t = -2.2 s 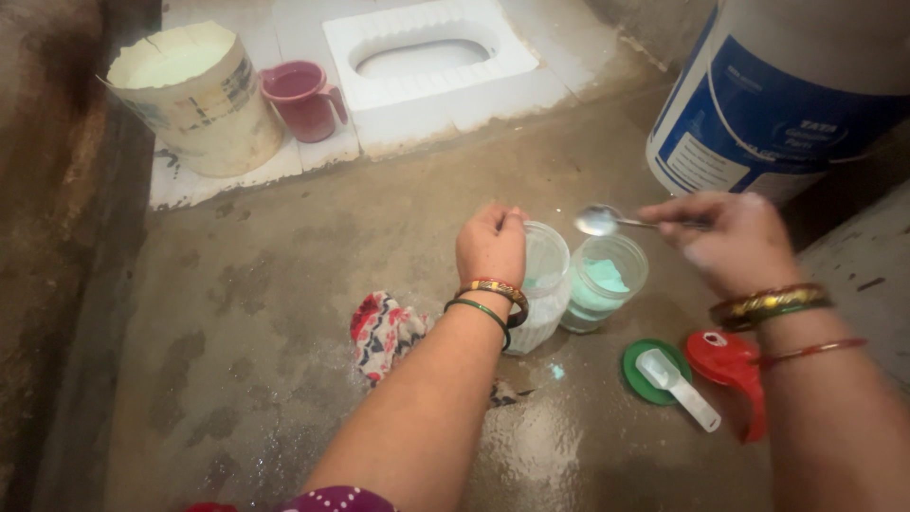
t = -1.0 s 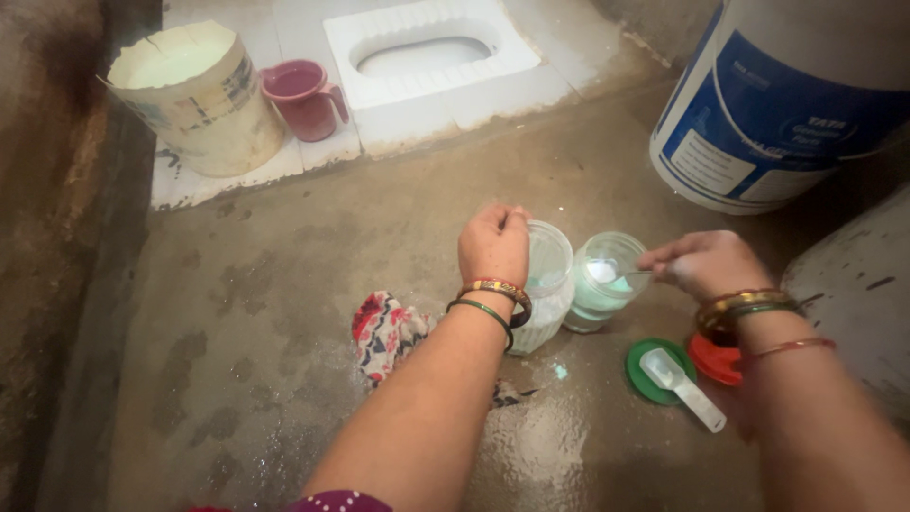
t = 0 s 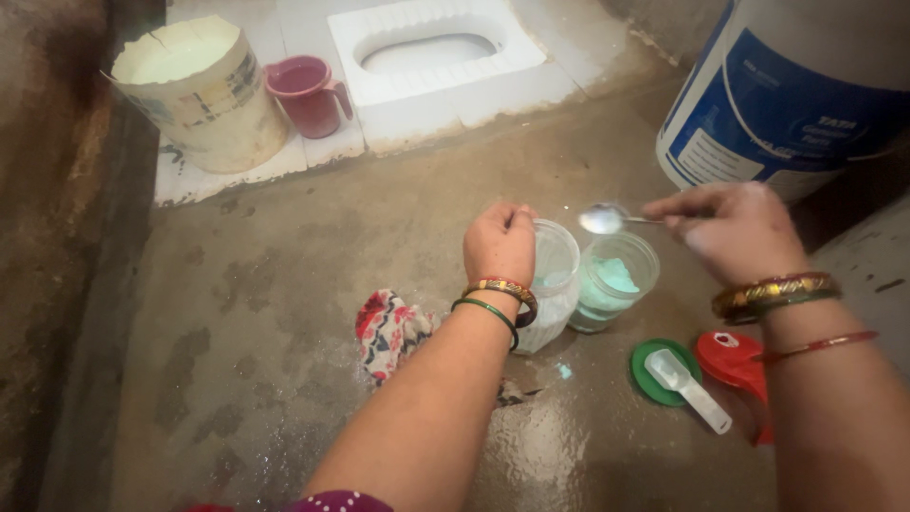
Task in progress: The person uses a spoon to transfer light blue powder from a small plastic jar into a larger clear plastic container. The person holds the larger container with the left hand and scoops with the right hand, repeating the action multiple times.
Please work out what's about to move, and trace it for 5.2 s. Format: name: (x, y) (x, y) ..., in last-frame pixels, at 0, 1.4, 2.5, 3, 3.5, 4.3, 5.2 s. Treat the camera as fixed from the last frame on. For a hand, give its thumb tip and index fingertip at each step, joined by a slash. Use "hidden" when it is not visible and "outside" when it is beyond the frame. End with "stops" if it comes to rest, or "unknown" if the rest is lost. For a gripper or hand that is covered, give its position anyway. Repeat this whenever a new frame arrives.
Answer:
metal spoon: (631, 219) (669, 273) (639, 249) (622, 283) (653, 269) (613, 238) (625, 285)
right hand: (670, 227)/(657, 217) (701, 279)/(694, 266) (661, 251)/(657, 242) (636, 282)/(623, 280) (678, 269)/(672, 257) (652, 250)/(642, 235) (640, 281)/(626, 280)

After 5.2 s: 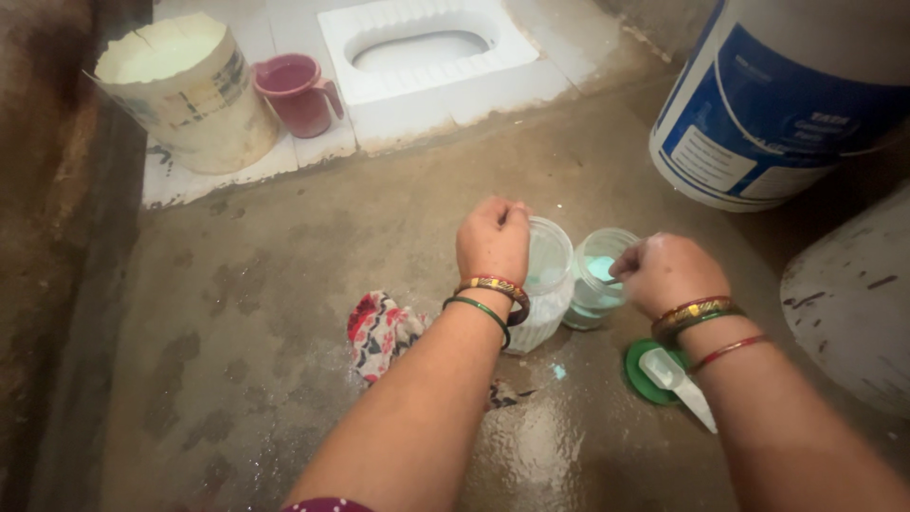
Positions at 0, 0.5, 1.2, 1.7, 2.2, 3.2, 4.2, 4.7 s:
metal spoon: (617, 280) (616, 280) (608, 226) (645, 232) (607, 277) (658, 255) (648, 230) (615, 282)
left hand: (520, 205)/(522, 212) (517, 206)/(521, 214) (515, 205)/(519, 211) (525, 195)/(520, 218) (525, 189)/(529, 216) (520, 197)/(521, 214) (545, 204)/(532, 222) (532, 188)/(534, 214)
right hand: (632, 276)/(618, 275) (628, 276)/(616, 269) (646, 232)/(636, 215) (673, 228)/(666, 227) (622, 279)/(611, 274) (689, 262)/(680, 254) (681, 244)/(667, 229) (635, 282)/(618, 278)

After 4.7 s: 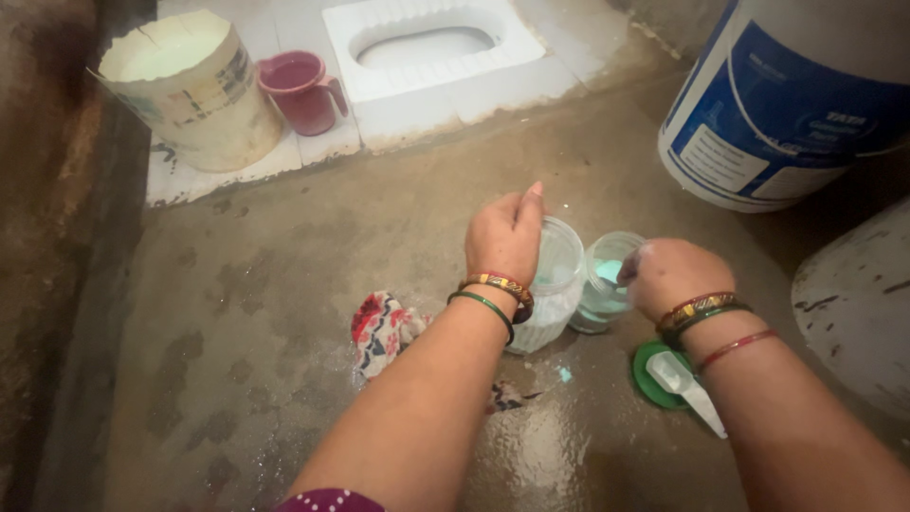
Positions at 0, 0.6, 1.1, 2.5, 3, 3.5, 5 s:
metal spoon: (620, 284) (618, 291) (622, 288) (623, 223) (618, 287) (629, 289) (609, 291)
right hand: (640, 284)/(623, 280) (631, 289)/(621, 290) (638, 290)/(621, 288) (662, 234)/(639, 219) (635, 288)/(619, 285) (652, 285)/(636, 279) (630, 290)/(608, 290)

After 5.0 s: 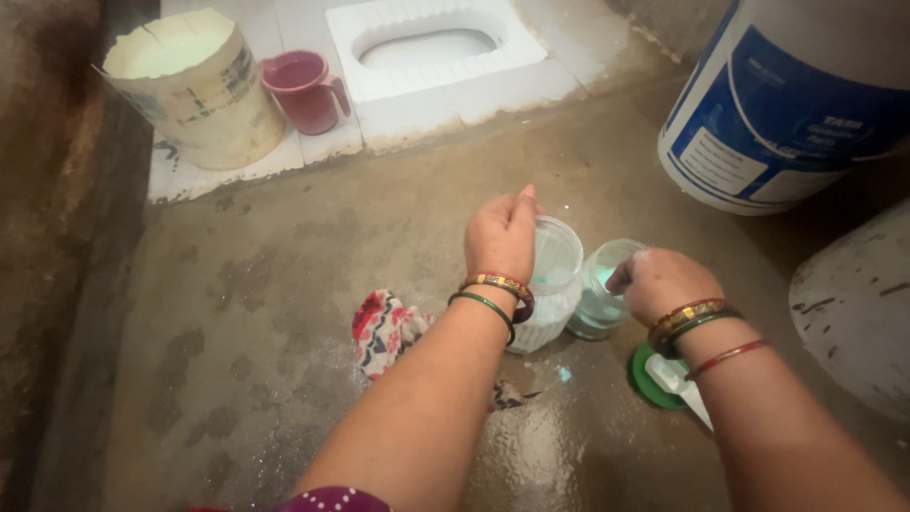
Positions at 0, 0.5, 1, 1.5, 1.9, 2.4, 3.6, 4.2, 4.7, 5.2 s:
metal spoon: (614, 290) (641, 281) (598, 243) (657, 248) (628, 291) (627, 292) (666, 270) (639, 228) (620, 287) (628, 289)
left hand: (529, 192)/(536, 217) (526, 192)/(531, 214) (529, 197)/(533, 214) (541, 200)/(535, 219) (540, 197)/(542, 219) (537, 197)/(543, 216) (574, 200)/(552, 231) (557, 189)/(558, 217) (568, 193)/(562, 219) (558, 193)/(555, 219)
right hand: (636, 290)/(613, 289) (672, 285)/(656, 274) (631, 248)/(609, 234) (703, 263)/(668, 244) (649, 289)/(629, 287) (650, 294)/(634, 285) (687, 280)/(675, 271) (668, 243)/(653, 226) (634, 295)/(621, 288) (653, 285)/(636, 283)

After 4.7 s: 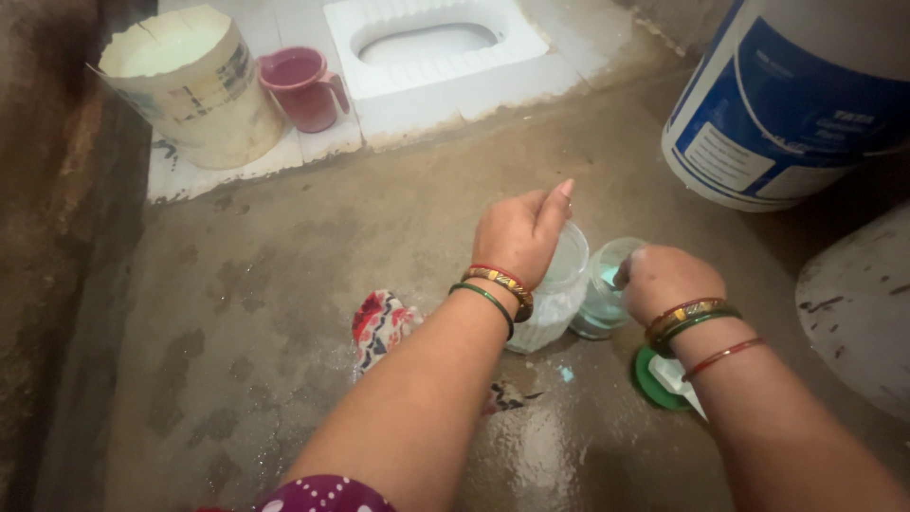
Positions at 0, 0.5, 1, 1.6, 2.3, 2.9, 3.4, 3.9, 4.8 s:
metal spoon: (620, 282) (628, 283) (629, 236) (645, 267) (618, 278) (631, 283) (632, 241) (638, 212) (630, 263)
left hand: (567, 186)/(561, 213) (558, 185)/(554, 212) (551, 182)/(553, 213) (586, 206)/(564, 230) (581, 202)/(555, 232) (578, 201)/(552, 229) (565, 190)/(565, 218) (561, 185)/(560, 214) (562, 185)/(559, 209)
right hand: (634, 289)/(621, 282) (653, 279)/(636, 277) (668, 250)/(649, 239) (662, 276)/(659, 266) (635, 279)/(619, 273) (648, 283)/(640, 274) (669, 254)/(656, 240) (678, 232)/(652, 212) (657, 268)/(641, 259)

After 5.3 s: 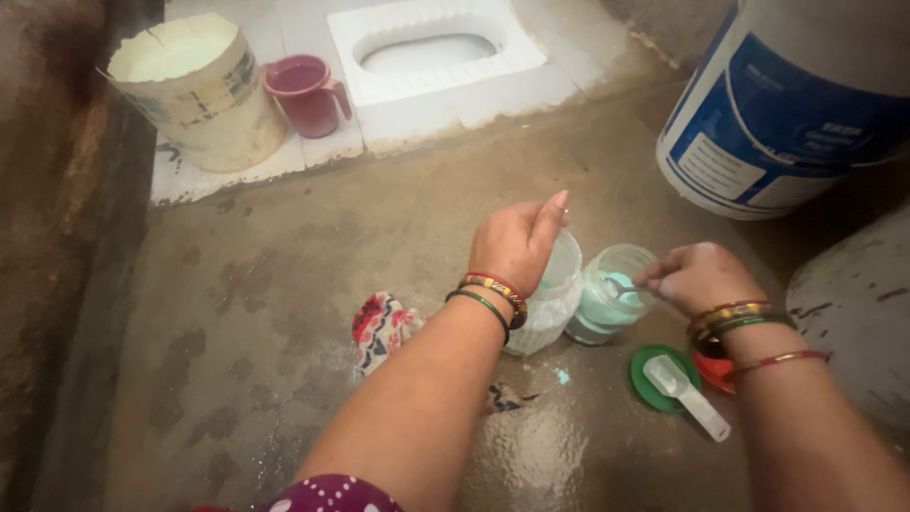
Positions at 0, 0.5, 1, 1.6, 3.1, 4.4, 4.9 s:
metal spoon: (631, 289) (622, 240) (650, 259) (622, 286) (623, 228) (656, 284) (659, 256)
left hand: (561, 197)/(558, 220) (554, 194)/(554, 222) (544, 189)/(550, 221) (541, 187)/(547, 216) (535, 187)/(541, 217) (544, 195)/(542, 218) (540, 194)/(540, 215)
right hand: (651, 283)/(642, 277) (656, 246)/(643, 232) (690, 262)/(666, 253) (644, 282)/(615, 271) (662, 236)/(635, 214) (685, 287)/(676, 273) (697, 266)/(679, 251)

